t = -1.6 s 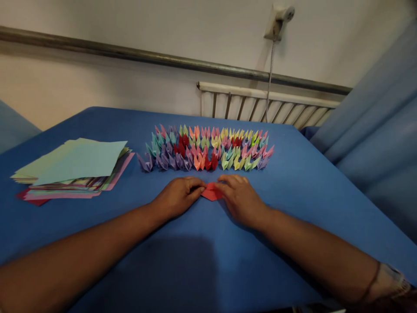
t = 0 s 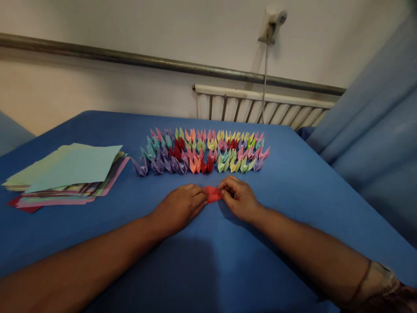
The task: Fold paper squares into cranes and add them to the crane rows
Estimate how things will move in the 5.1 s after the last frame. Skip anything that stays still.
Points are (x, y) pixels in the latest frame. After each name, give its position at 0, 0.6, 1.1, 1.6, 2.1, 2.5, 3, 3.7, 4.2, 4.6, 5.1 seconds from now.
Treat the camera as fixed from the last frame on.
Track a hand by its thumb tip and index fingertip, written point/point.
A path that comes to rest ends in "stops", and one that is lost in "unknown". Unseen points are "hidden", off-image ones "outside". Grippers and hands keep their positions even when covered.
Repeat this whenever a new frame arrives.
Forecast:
left hand: (209, 203)/(211, 202) (207, 204)/(213, 199) (207, 204)/(213, 199) (209, 202)/(213, 199) (203, 197)/(202, 201) (202, 200)/(210, 201) (204, 199)/(209, 196) (205, 193)/(208, 188) (203, 196)/(210, 193) (207, 202)/(212, 199) (207, 196)/(207, 198)
right hand: (225, 192)/(219, 191) (230, 194)/(233, 193) (228, 192)/(235, 193) (212, 207)/(209, 199) (217, 200)/(214, 201) (217, 207)/(213, 207) (214, 207)/(207, 204) (213, 207)/(208, 206) (214, 208)/(207, 205) (214, 203)/(210, 202) (214, 198)/(213, 198)

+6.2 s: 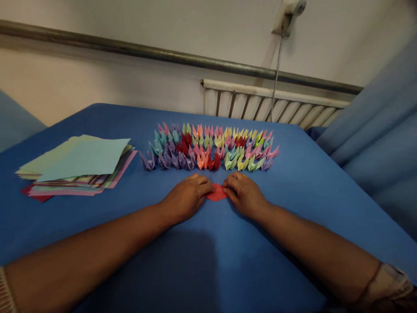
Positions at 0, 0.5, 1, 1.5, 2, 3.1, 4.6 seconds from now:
left hand: (208, 193)/(214, 194) (212, 193)/(210, 194) (211, 191)/(214, 184) (211, 192)/(215, 183) (211, 190)/(212, 191) (211, 189)/(209, 192) (204, 196)/(203, 199)
right hand: (225, 190)/(223, 191) (225, 186)/(225, 186) (219, 190)/(223, 189) (218, 193)/(221, 186) (214, 194)/(217, 192) (219, 187)/(221, 192) (217, 197)/(212, 197)

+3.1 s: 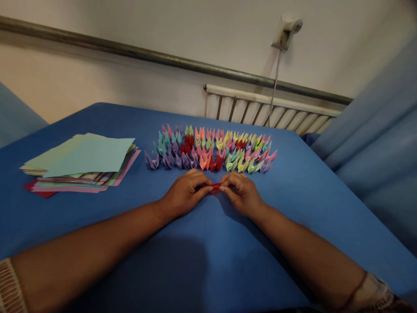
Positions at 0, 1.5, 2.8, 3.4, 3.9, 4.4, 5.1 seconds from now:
left hand: (213, 188)/(211, 191) (206, 195)/(205, 198) (210, 194)/(212, 191) (213, 197)/(214, 196) (211, 197)/(213, 197) (210, 191)/(209, 197) (212, 192)/(213, 189)
right hand: (221, 187)/(223, 191) (218, 197)/(213, 197) (216, 200)/(212, 199) (216, 197)/(214, 197) (217, 194)/(214, 196) (214, 191)/(216, 192) (214, 192)/(215, 189)

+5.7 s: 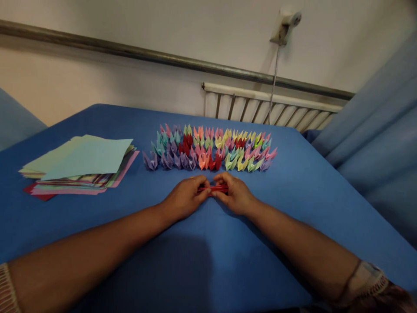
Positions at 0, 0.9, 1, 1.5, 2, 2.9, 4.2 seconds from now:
red origami paper: (214, 189) (213, 189) (213, 191) (211, 196) (210, 201) (211, 198) (214, 189)
left hand: (211, 191)/(209, 194) (214, 187)/(209, 189) (214, 187)/(209, 190) (210, 180)/(208, 184) (209, 181)/(207, 184) (209, 177)/(208, 186) (213, 187)/(211, 184)
right hand: (212, 193)/(214, 182) (210, 188)/(213, 192) (208, 192)/(209, 192) (205, 196)/(208, 197) (205, 203)/(211, 205) (206, 196)/(213, 202) (213, 182)/(220, 190)

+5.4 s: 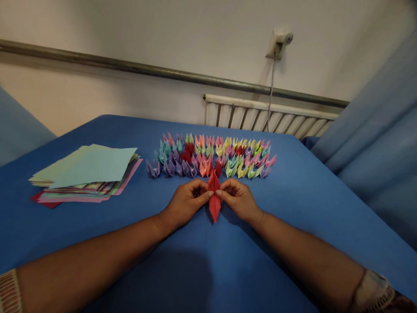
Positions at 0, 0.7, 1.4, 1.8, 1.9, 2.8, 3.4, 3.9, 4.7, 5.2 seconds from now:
red origami paper: (214, 197) (215, 201) (214, 197) (215, 195) (214, 193) (213, 194) (211, 192) (212, 192) (215, 191) (214, 182)
left hand: (214, 193)/(210, 194) (214, 193)/(209, 185) (213, 195)/(206, 194) (215, 198)/(212, 196) (218, 203)/(214, 198) (215, 194)/(210, 196) (213, 192)/(209, 194) (214, 194)/(210, 197) (211, 191)/(214, 188) (212, 191)/(210, 192)

